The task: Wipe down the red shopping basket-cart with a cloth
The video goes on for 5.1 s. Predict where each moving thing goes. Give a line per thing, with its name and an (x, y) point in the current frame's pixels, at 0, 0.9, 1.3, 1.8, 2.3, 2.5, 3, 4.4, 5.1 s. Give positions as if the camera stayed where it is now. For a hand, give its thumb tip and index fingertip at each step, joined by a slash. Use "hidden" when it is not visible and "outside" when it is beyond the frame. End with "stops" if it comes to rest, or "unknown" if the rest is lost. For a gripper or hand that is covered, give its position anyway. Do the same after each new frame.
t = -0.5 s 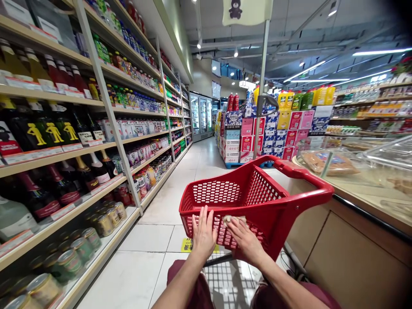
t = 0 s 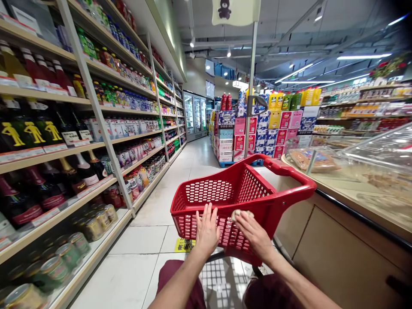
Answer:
small white cloth: (239, 215) (253, 203) (225, 207) (194, 212) (185, 227) (177, 219) (200, 219) (262, 203) (235, 222)
left hand: (217, 225)/(217, 208) (220, 227)/(221, 210) (201, 230)/(202, 213) (175, 231)/(175, 215) (164, 238)/(162, 220) (164, 238)/(163, 221) (180, 234)/(180, 216) (220, 225)/(220, 207) (235, 240)/(243, 237)
right hand: (245, 228)/(235, 220) (257, 221)/(248, 211) (229, 226)/(220, 217) (190, 226)/(182, 220) (177, 239)/(173, 235) (178, 234)/(171, 228) (202, 232)/(193, 224) (268, 219)/(260, 208) (237, 232)/(235, 215)

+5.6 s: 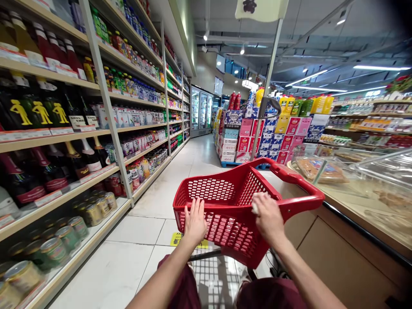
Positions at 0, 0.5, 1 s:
small white cloth: (257, 207) (249, 201) (253, 193)
red shopping basket-cart: (237, 206) (237, 200) (238, 193)
left hand: (202, 221)/(204, 202) (205, 222)/(208, 202) (214, 217)/(218, 200)
right hand: (258, 210)/(249, 195) (257, 208)/(246, 194) (255, 200)/(245, 188)

